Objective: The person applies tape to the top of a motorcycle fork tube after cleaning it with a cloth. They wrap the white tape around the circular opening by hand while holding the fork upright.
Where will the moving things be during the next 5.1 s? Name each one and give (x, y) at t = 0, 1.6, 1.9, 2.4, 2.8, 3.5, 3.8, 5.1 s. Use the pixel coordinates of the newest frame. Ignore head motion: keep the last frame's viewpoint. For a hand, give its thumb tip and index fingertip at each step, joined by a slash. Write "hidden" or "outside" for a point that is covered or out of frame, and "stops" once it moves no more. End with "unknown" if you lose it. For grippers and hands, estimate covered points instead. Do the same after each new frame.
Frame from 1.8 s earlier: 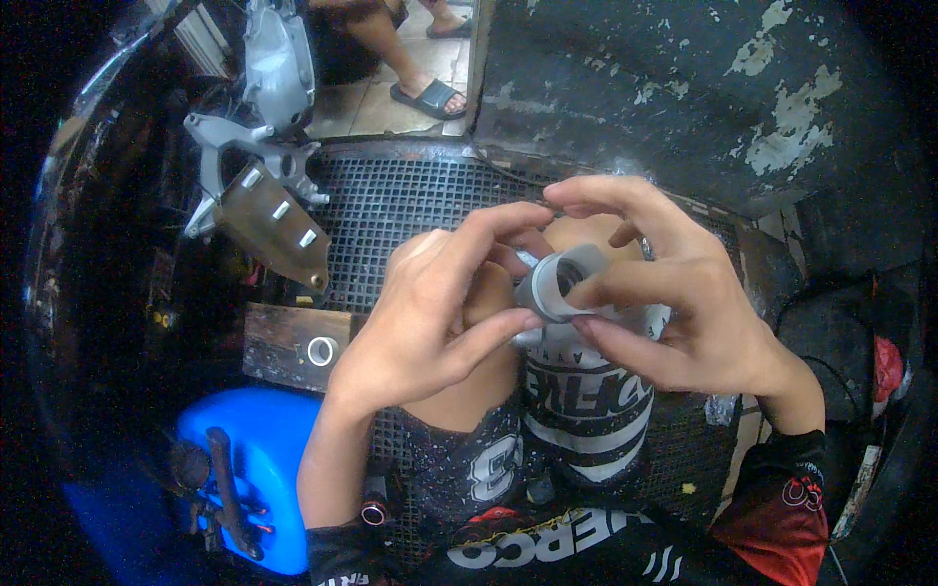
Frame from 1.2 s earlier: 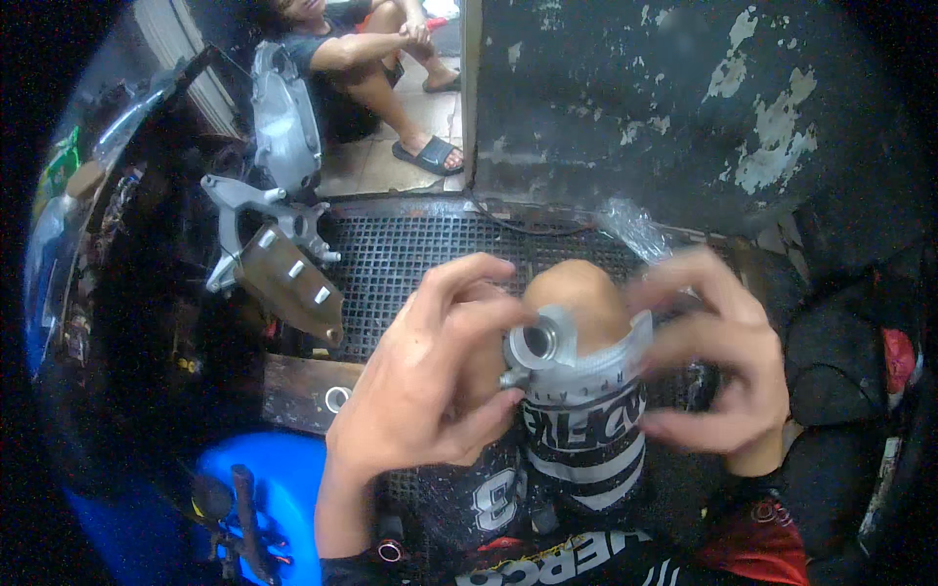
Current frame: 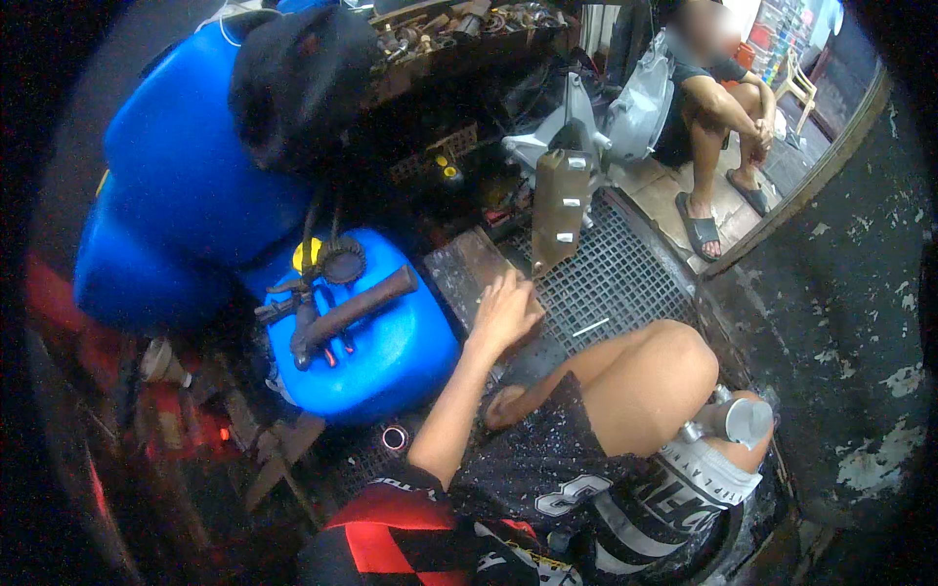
white tape roll: hidden (629, 487) (637, 487) (621, 503) (613, 506) (669, 497) (655, 517) (491, 302)
torn piece of white tape: hidden hidden hidden hidden hidden (635, 517) hidden (491, 273)
left hand: (539, 309)/(531, 291) (587, 501)/(615, 483) (614, 488)/(627, 477) (621, 489)/(636, 482) (611, 486)/(637, 472) (615, 510)/(625, 501) (616, 535)/(619, 521) (500, 308)/(489, 273)
right hand: outside (616, 526)/(634, 501) (620, 517)/(635, 499) (625, 527)/(636, 494) (603, 509)/(609, 478) (633, 528)/(665, 507) (652, 517)/(677, 522) (595, 502)/(632, 477)

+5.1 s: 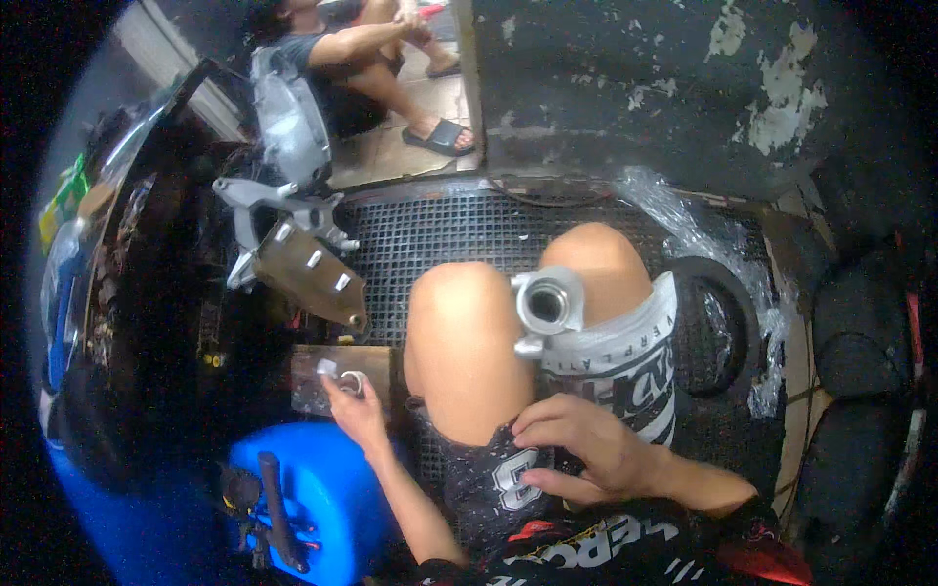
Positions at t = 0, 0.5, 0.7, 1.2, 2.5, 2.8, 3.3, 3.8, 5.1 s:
torn piece of white tape: (327, 368) (523, 405) (565, 425) (597, 480) (565, 293) (568, 293) (571, 286) (572, 297) (564, 328)
left hand: (361, 380)/(327, 369) (527, 490)/(513, 394) (565, 506)/(574, 422) (583, 482)/(581, 450) (552, 419)/(532, 403) (546, 418)/(528, 402) (537, 415)/(523, 400) (538, 419)/(525, 402) (536, 354)/(536, 312)
right hand: (529, 477)/(521, 441) (569, 447)/(541, 455) (594, 440)/(566, 438) (601, 487)/(584, 471) (607, 289)/(587, 280) (603, 294)/(587, 282) (604, 317)/(586, 303) (599, 333)/(579, 310) (591, 340)/(577, 313)

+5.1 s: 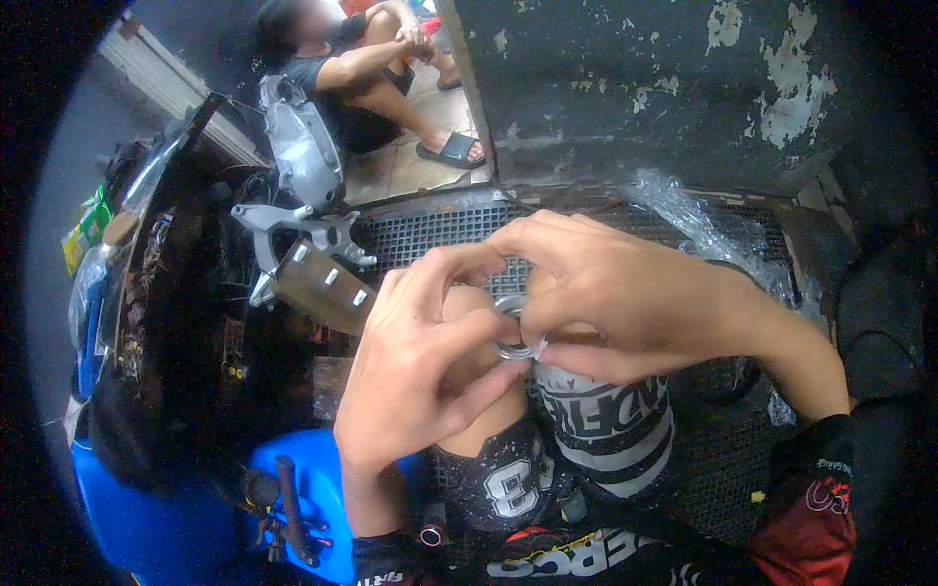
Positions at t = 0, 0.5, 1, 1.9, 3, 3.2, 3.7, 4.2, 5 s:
silver motorcycle fork tube: (514, 328) (519, 334) (524, 331) hidden hidden (530, 344) (511, 328) stops
left hand: (510, 373)/(505, 334) (534, 388)/(504, 278) (528, 384)/(502, 284) (512, 311)/(512, 298) (541, 296)/(535, 288) (528, 302)/(529, 288) (477, 372)/(456, 268) (495, 363)/(497, 329) (518, 328)/(487, 276)
right hand: (559, 361)/(544, 334) (582, 338)/(561, 285) (563, 346)/(547, 293) (585, 289)/(581, 237) (591, 283)/(587, 244) (593, 284)/(588, 248) (586, 317)/(583, 288) (552, 359)/(539, 329) (554, 356)/(535, 352)

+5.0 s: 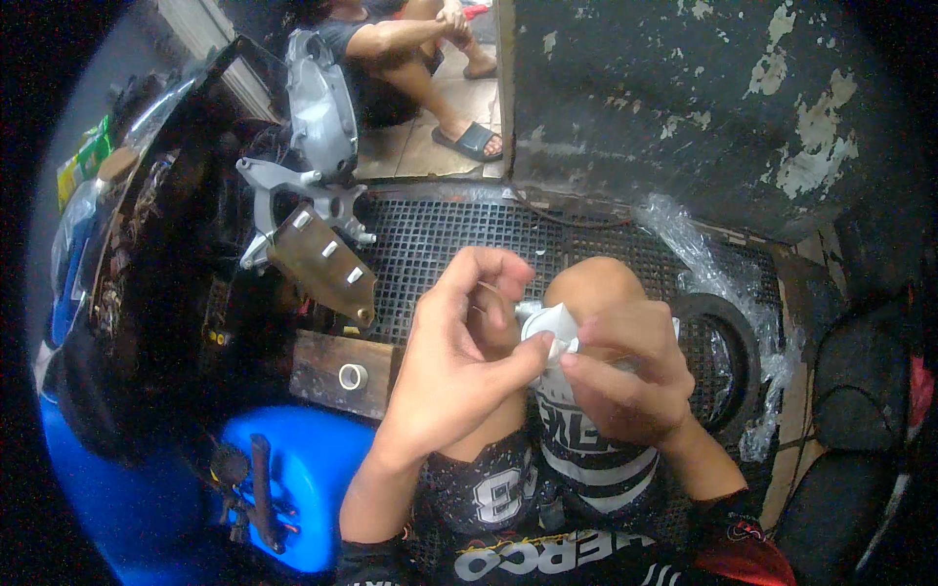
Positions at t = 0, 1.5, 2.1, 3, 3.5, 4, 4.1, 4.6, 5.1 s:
left hand: (545, 339)/(523, 281) (501, 335)/(503, 301) (545, 383)/(542, 344) (509, 381)/(519, 349) (504, 368)/(526, 333) (504, 371)/(526, 342) (496, 359)/(509, 322) (521, 378)/(535, 353) (530, 370)/(529, 351)
right hand: (573, 372)/(565, 368) (563, 373)/(560, 341) (568, 374)/(567, 350) (549, 393)/(549, 336) (550, 404)/(542, 360) (561, 406)/(551, 365) (556, 400)/(546, 365) (560, 391)/(560, 361) (566, 388)/(562, 364)

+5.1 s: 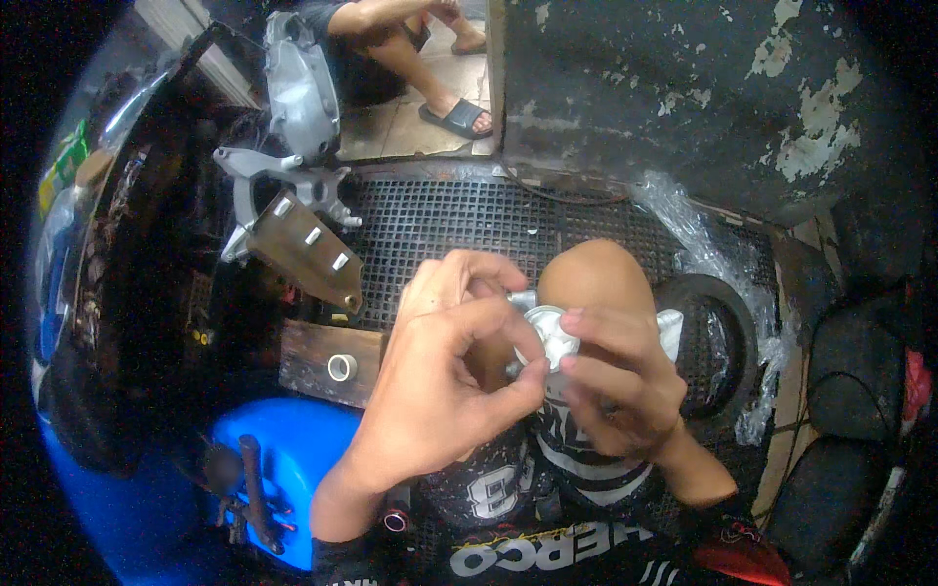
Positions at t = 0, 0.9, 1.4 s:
left hand: (525, 369)/(524, 348) (539, 359)/(531, 286) (525, 370)/(513, 288)
right hand: (564, 386)/(560, 363) (573, 382)/(567, 344) (568, 373)/(575, 349)

